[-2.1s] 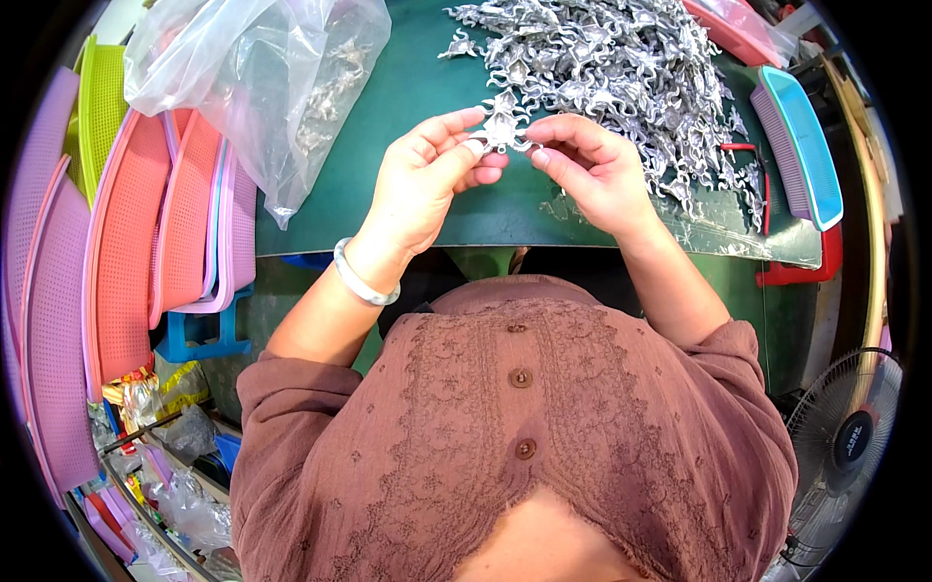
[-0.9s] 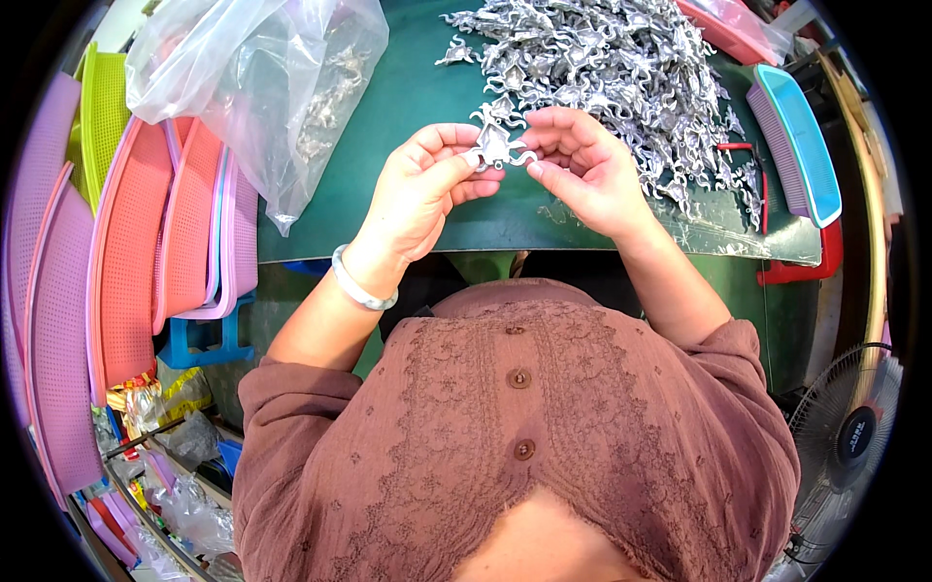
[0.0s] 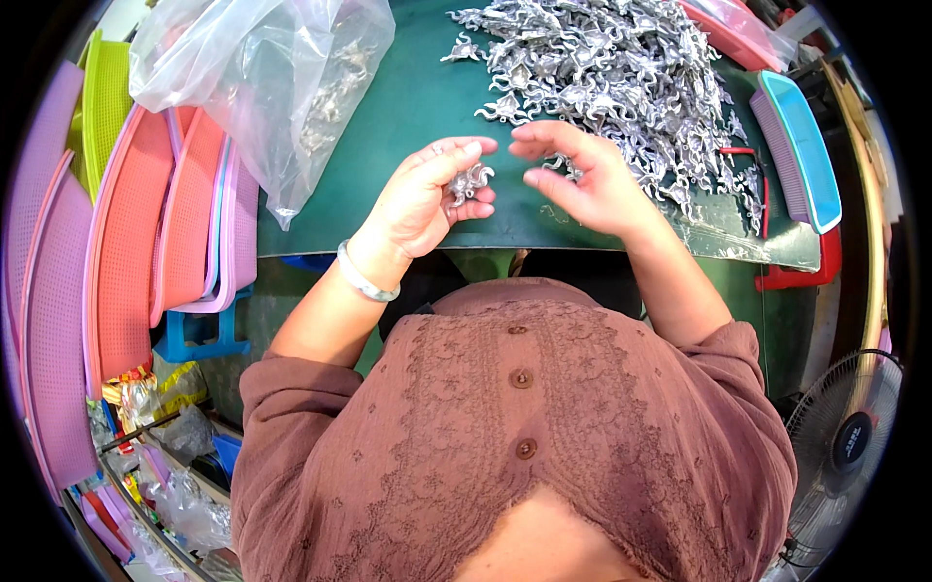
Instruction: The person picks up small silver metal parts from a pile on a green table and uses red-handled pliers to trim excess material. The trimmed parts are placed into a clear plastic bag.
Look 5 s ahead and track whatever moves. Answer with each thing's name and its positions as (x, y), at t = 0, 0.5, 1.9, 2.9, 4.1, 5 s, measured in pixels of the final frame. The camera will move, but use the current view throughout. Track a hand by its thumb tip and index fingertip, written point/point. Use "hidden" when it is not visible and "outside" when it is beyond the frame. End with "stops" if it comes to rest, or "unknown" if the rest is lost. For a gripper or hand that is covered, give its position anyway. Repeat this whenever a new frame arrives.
silver bull-skull metal part: (467, 182) (448, 186) stops
silver bull-skull metal part: (505, 109) (505, 107) (503, 148) (504, 149) (501, 150) (497, 130)
left hand: (466, 141)/(485, 153) (452, 147)/(467, 140) (456, 128)/(475, 134) (451, 128)/(474, 135) (460, 142)/(475, 135) (462, 140)/(468, 116)
right hand: (537, 174)/(523, 135) (538, 118)/(533, 112) (544, 126)/(520, 127) (541, 130)/(522, 130) (537, 139)/(518, 133) (533, 162)/(527, 120)

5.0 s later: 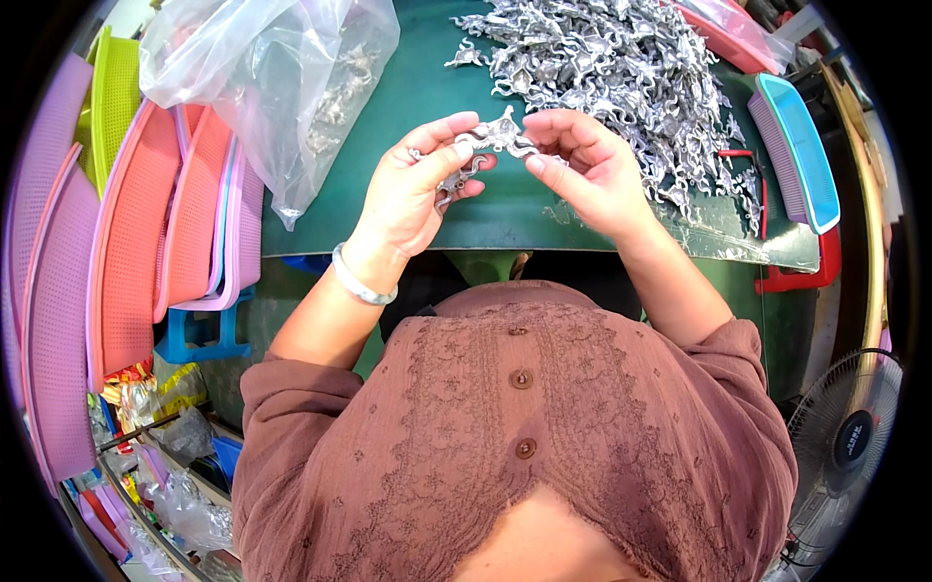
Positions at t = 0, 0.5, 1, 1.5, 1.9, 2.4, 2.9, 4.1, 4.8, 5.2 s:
silver bull-skull metal part: (453, 183) (454, 186) (459, 151) hidden hidden hidden hidden hidden hidden hidden
silver bull-skull metal part: (499, 132) (502, 130) (464, 110) hidden hidden hidden hidden hidden hidden hidden
silver bull-skull metal part: hidden hidden hidden hidden hidden hidden (649, 48) (564, 99) (552, 120) (546, 119)
left hand: (466, 142)/(472, 120) (463, 147)/(466, 111) (459, 116)/(459, 90) outside outside (379, 12)/outside (455, 76)/(469, 30) (544, 126)/(549, 134) (521, 97)/(521, 111) (510, 84)/(518, 103)
right hand: (534, 164)/(529, 124) (534, 170)/(538, 109) (515, 180)/(516, 142) (564, 163)/(564, 148) (668, 107)/(665, 92) (646, 44)/(644, 39) (657, 41)/(652, 44) (597, 110)/(581, 90) (596, 104)/(572, 113) (588, 94)/(569, 111)

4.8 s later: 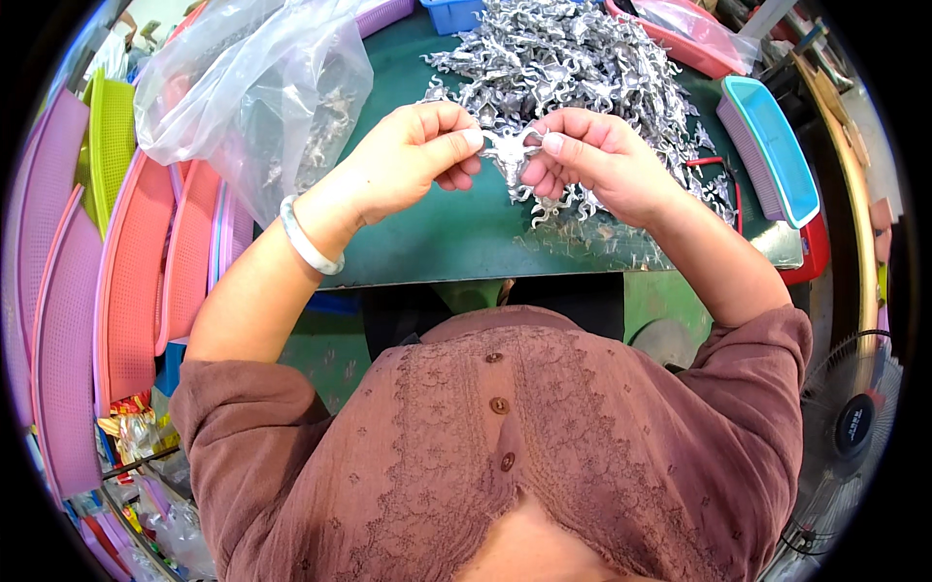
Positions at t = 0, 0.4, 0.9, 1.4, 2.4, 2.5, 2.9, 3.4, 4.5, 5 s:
left hand: (479, 135)/(481, 149) (468, 124)/(478, 141) (467, 123)/(480, 140) (469, 121)/(482, 138) (460, 111)/(486, 138) (455, 110)/(487, 139) (461, 111)/(490, 140) (470, 112)/(491, 141) (493, 164)/(490, 110) (492, 166)/(504, 138)
right hand: (550, 135)/(530, 145) (544, 125)/(528, 142) (549, 123)/(531, 137) (551, 125)/(540, 148) (553, 135)/(541, 147) (553, 133)/(542, 148) (556, 130)/(543, 149) (556, 127)/(547, 150) (555, 174)/(544, 140) (550, 162)/(535, 148)

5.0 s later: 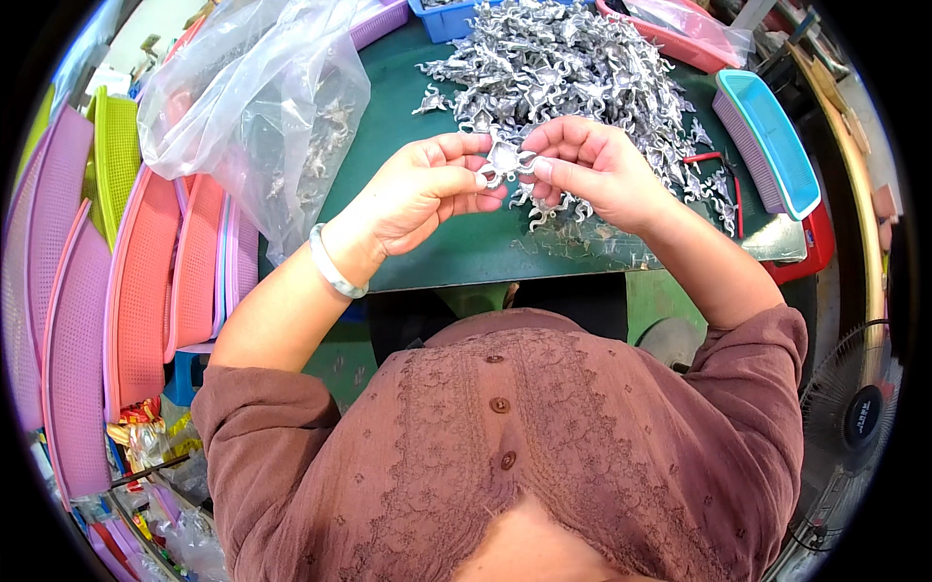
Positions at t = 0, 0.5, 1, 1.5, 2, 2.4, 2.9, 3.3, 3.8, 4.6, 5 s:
silver bull-skull metal part: (504, 157) (474, 194) (442, 212) (449, 204) (440, 207) (440, 199) (442, 196) (440, 196) (436, 194) (439, 215) (442, 220)
silver bull-skull metal part: hidden hidden hidden (527, 131) (509, 171) (509, 172) (512, 168) (515, 167) (514, 164) (506, 148) (509, 144)
left hand: (485, 172)/(497, 144) (480, 156)/(487, 168) (476, 173)/(485, 165) (494, 125)/(495, 120) (475, 140)/(489, 157) (476, 138)/(485, 160) (470, 136)/(486, 156) (473, 139)/(488, 155) (466, 135)/(484, 155) (478, 165)/(478, 135) (479, 170)/(478, 130)
right hand: (542, 166)/(527, 153) (549, 156)/(537, 134) (574, 77)/(564, 68) (551, 127)/(563, 133) (545, 151)/(538, 165) (542, 145)/(533, 162) (546, 141)/(539, 160) (550, 136)/(539, 156) (549, 134)/(541, 153) (549, 169)/(534, 148) (548, 179)/(535, 146)

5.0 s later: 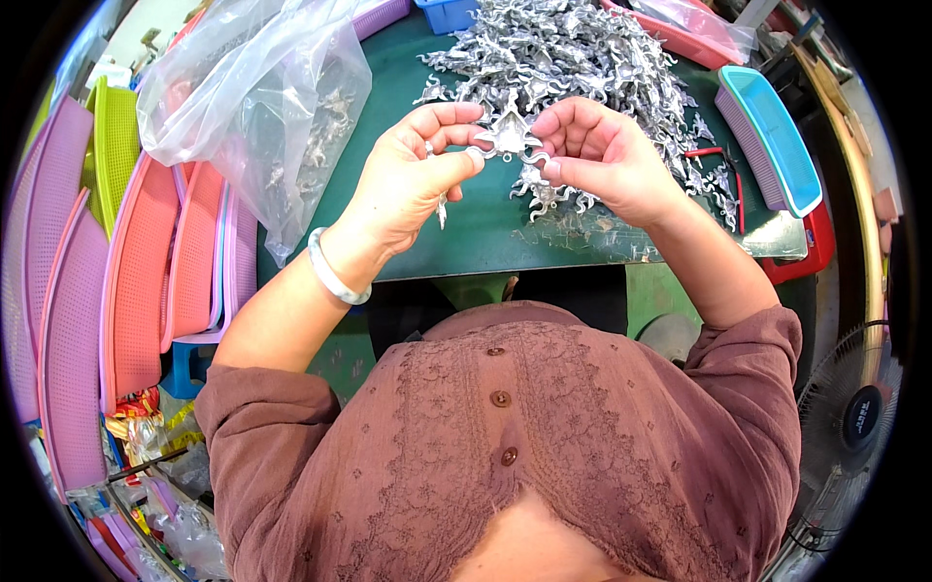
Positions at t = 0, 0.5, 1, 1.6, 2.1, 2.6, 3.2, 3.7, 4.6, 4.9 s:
silver bull-skull metal part: (510, 132) (503, 142) (503, 145) (535, 181) (533, 209) (513, 210) (401, 208) (388, 213) (298, 329) (282, 376)
red-handled pliers: (724, 164) (724, 164) (724, 164) (724, 164) (724, 164) (724, 164) (728, 159) (782, 138) (301, 332) (272, 388)
left hand: (479, 158)/(479, 118) (478, 164)/(481, 122) (481, 176)/(488, 130) outside/(212, 4) (514, 188)/(520, 160) (500, 199)/(506, 204) (389, 215)/(391, 207) (377, 218)/(377, 210) (288, 338)/(295, 321) (274, 383)/(278, 365)
right hand: (549, 168)/(536, 135) (550, 181)/(538, 143) (554, 171)/(532, 147) (569, 168)/(553, 160) (562, 190)/(545, 190) (613, 181)/(592, 157) (743, 169)/(746, 166) (781, 132)/(784, 118) (287, 299)/(297, 299) (292, 360)/(278, 377)

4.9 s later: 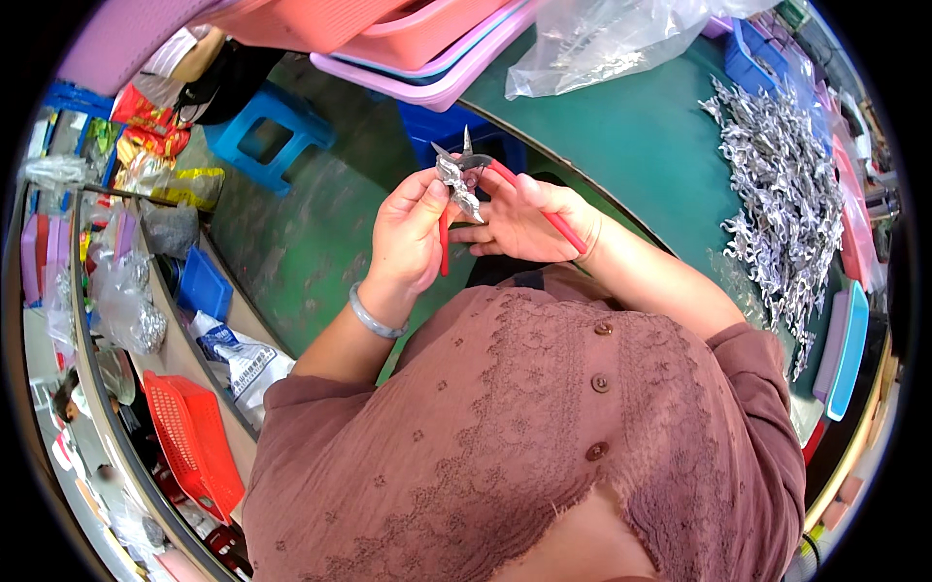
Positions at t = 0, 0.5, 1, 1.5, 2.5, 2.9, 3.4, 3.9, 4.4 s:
silver bull-skull metal part: (456, 183) (425, 179) (366, 207) (370, 213) (341, 227) (342, 228) (336, 247) (339, 251) (338, 263)
red-handled pliers: (481, 180) (436, 190) (429, 203) (414, 202) (374, 219) (366, 224) (353, 236) (348, 244) (348, 248)
left hand: (440, 182)/(461, 169) (403, 184)/(420, 165) (353, 213)/(357, 192) (371, 228)/(354, 179) (335, 250)/(338, 199) (350, 245)/(339, 206) (346, 262)/(335, 227) (343, 267)/(341, 233) (338, 280)/(339, 243)
right hand: (524, 175)/(456, 179) (454, 210)/(401, 218) (477, 233)/(449, 183) (478, 208)/(435, 160) (455, 211)/(397, 163) (438, 208)/(386, 172) (412, 220)/(372, 187) (406, 216)/(347, 192) (409, 223)/(351, 200)

